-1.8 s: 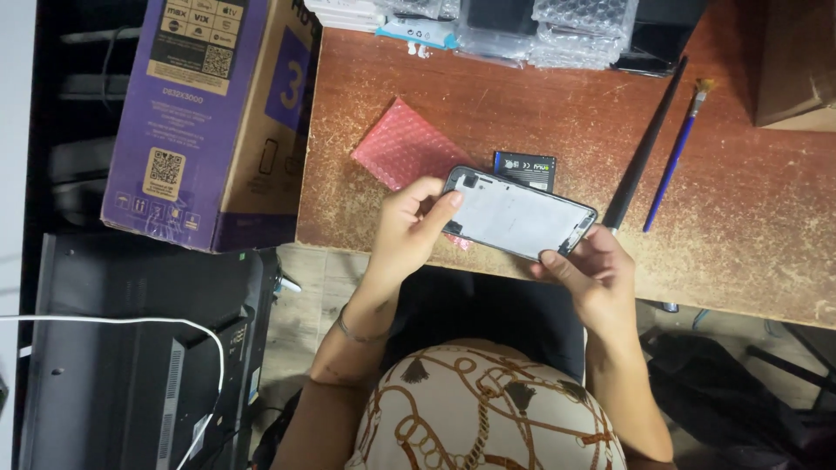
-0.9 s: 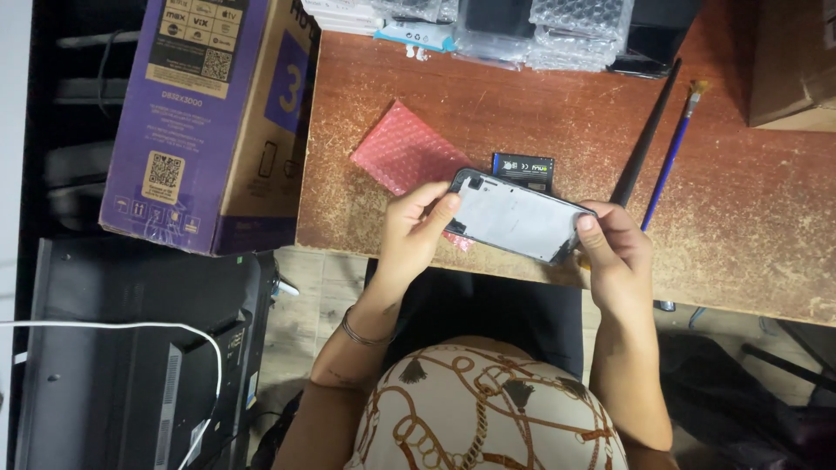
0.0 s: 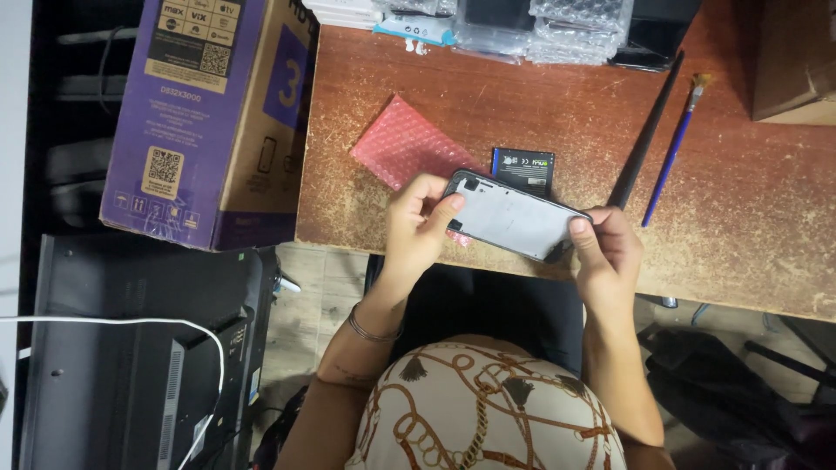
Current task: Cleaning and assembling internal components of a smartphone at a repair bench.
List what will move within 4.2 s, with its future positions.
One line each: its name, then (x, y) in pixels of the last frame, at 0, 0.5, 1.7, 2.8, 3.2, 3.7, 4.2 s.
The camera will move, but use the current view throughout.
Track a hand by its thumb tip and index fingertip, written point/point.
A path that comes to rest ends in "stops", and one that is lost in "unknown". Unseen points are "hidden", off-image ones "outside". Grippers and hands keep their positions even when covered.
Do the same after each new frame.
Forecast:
black smartphone chassis: (517, 217) (528, 249) (514, 227) (450, 208) (464, 205) (460, 202) (468, 193)
black phone battery with blue stripe: (522, 171) (522, 171) (522, 171) (574, 166) (635, 210) (604, 175) (604, 190)
left hand: (461, 193)/(457, 194) (464, 237)/(455, 225) (450, 219)/(452, 204) (375, 168)/(466, 140) (388, 158)/(483, 134) (384, 157)/(477, 133) (397, 147)/(485, 124)
right hand: (575, 225)/(574, 229) (597, 293)/(606, 290) (563, 254)/(567, 244) (573, 180)/(592, 167) (612, 214)/(627, 199) (592, 238)/(609, 162) (603, 202)/(612, 176)

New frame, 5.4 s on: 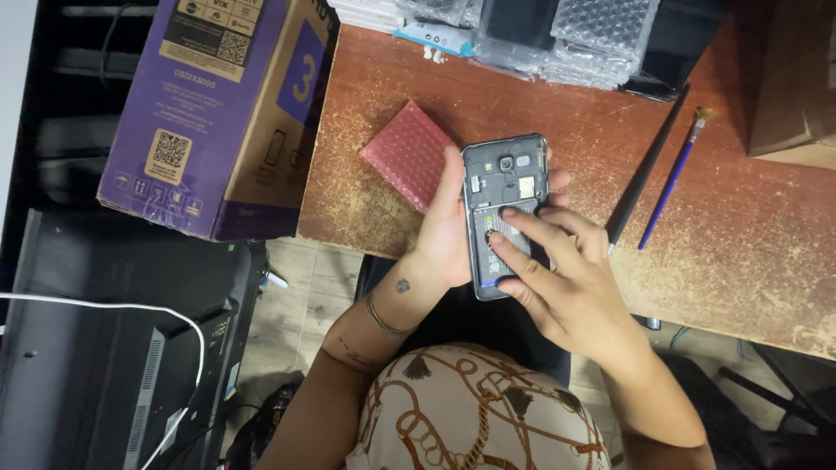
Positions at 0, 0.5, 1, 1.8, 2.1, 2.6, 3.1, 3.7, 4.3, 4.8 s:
black smartphone chassis: (507, 217) (497, 202) (489, 203) (490, 206) (485, 204) (500, 213) (535, 257) (550, 259) (528, 273) (513, 215)
black phone battery with blue stripe: (507, 245) (503, 231) (494, 232) (497, 235) (494, 234) (502, 230) hidden hidden (512, 299) (506, 242)
left hand: (447, 152)/(544, 152) (424, 145)/(528, 134) (418, 150)/(522, 137) (417, 163)/(523, 140) (409, 159)/(515, 136) (459, 186)/(465, 174) (531, 258)/(531, 237) (545, 261)/(542, 244) (533, 224)/(522, 231) (503, 155)/(495, 159)
right hand: (500, 284)/(490, 236) (515, 266)/(520, 240) (508, 263)/(510, 261) (487, 276)/(494, 253) (499, 272)/(497, 244) (534, 254)/(543, 243) (536, 276)/(559, 235) (557, 270)/(559, 256) (564, 203)/(555, 214) (558, 172)/(542, 181)

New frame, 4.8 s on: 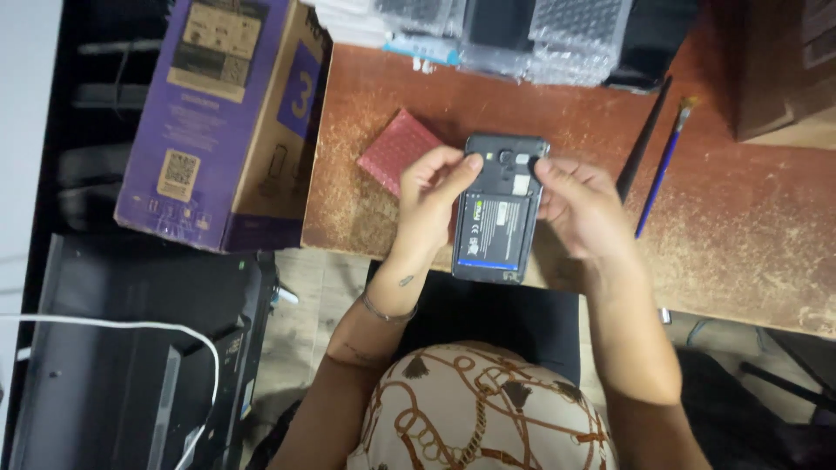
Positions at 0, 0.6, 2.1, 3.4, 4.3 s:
black smartphone chassis: (499, 209) (596, 103) (591, 111) (568, 85) (547, 93)
black phone battery with blue stripe: (492, 234) (579, 147) (570, 146) (554, 124) (540, 136)
left hand: (483, 152)/(477, 157) (589, 27)/(570, 39) (549, 194)/(543, 177) (532, 185)/(530, 147) (531, 188)/(523, 174)
right hand: (538, 165)/(525, 175) (665, 37)/(647, 60) (644, 7)/(631, 36) outside/(629, 19) (584, 47)/(587, 1)

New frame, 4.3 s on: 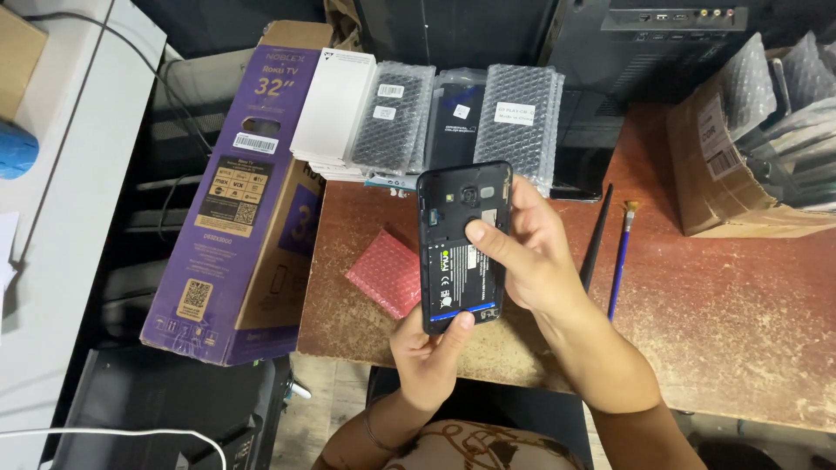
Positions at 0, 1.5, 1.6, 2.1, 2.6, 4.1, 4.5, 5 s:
black smartphone chassis: (464, 247) (476, 245) (484, 242) (483, 246) (484, 253) (464, 231) (444, 226) (481, 177)
black phone battery with blue stripe: (462, 279) (478, 274) (481, 274) (472, 276) (474, 280) (462, 262) (441, 254) (466, 211)
left hand: (467, 317)/(464, 302) (483, 332)/(492, 291) (487, 317)/(493, 291) (470, 305)/(478, 287) (471, 306)/(471, 283) (472, 308)/(478, 288) (445, 290)/(449, 291) (434, 266)/(398, 221)
right hand: (471, 226)/(476, 190) (482, 254)/(481, 179) (487, 252)/(486, 201) (496, 239)/(486, 223) (503, 244)/(492, 227) (463, 252)/(471, 195) (454, 280)/(449, 204) (468, 235)/(481, 198)

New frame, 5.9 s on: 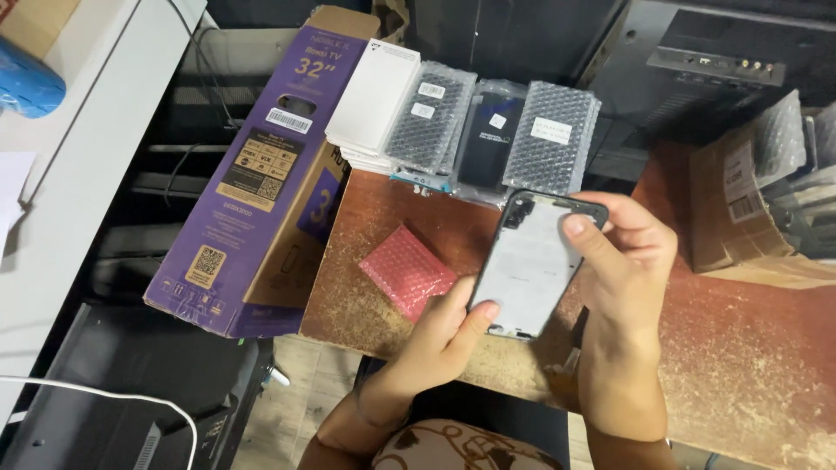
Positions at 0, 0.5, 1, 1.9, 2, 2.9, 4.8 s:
black smartphone chassis: (533, 264) (526, 259) (529, 233) (503, 211) (505, 209) (507, 262) (490, 323)
black phone battery with blue stripe: hidden hidden hidden hidden hidden (505, 259) (504, 337)
large black-handled brush: (579, 324) (579, 324) (579, 324) (579, 324) (579, 324) (579, 324) (647, 462)
left hand: (492, 305)/(501, 281) (490, 314)/(498, 282) (489, 307)/(479, 263) (510, 300)/(479, 273) (508, 303)/(490, 281) (464, 337)/(462, 315) (491, 325)/(514, 312)
right hand: (570, 217)/(576, 199) (542, 240)/(563, 178) (536, 256)/(549, 198) (521, 217)/(512, 232) (520, 218)/(508, 234) (460, 256)/(453, 256) outside

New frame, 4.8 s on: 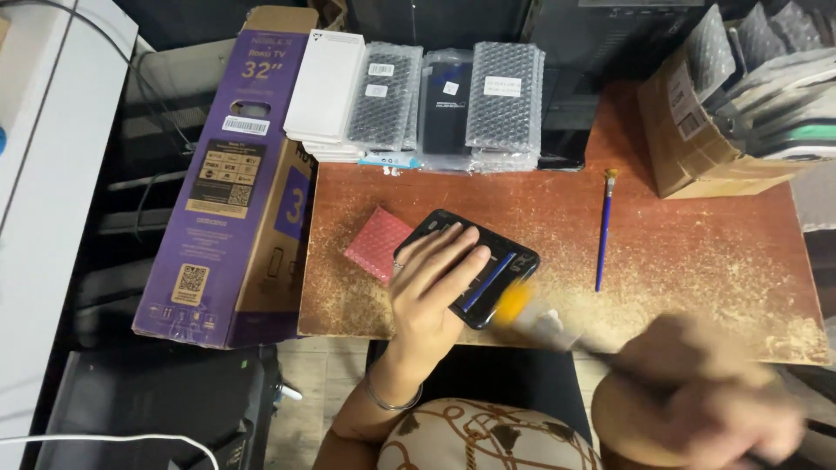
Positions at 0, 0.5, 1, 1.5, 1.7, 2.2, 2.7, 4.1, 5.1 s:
black smartphone chassis: (468, 268) (471, 273) (481, 276) (472, 271) (469, 273) (466, 269) (453, 273) (456, 277) (456, 252)
black phone battery with blue stripe: (483, 278) (488, 284) (499, 289) (490, 284) (488, 286) (485, 280) (467, 288) (467, 291) (470, 272)
large black-handled brush: (640, 371) (596, 391) (654, 384) (651, 372) (630, 398) (624, 373) (579, 249) (526, 240) (526, 240)
left hand: (469, 269)/(488, 253) (473, 270)/(490, 258) (487, 276)/(505, 266) (469, 273)/(495, 262) (464, 275)/(493, 262) (471, 267)/(486, 257) (460, 280)/(475, 266) (448, 276)/(486, 268) (446, 261)/(456, 244)
right hand: (728, 394)/(714, 406) (696, 352)/(652, 388) (776, 437)/(710, 408) (769, 429)/(721, 405) (736, 416)/(709, 414) (730, 399)/(694, 394) (579, 218)/(592, 229) (507, 316)/(494, 294) (511, 314)/(510, 295)

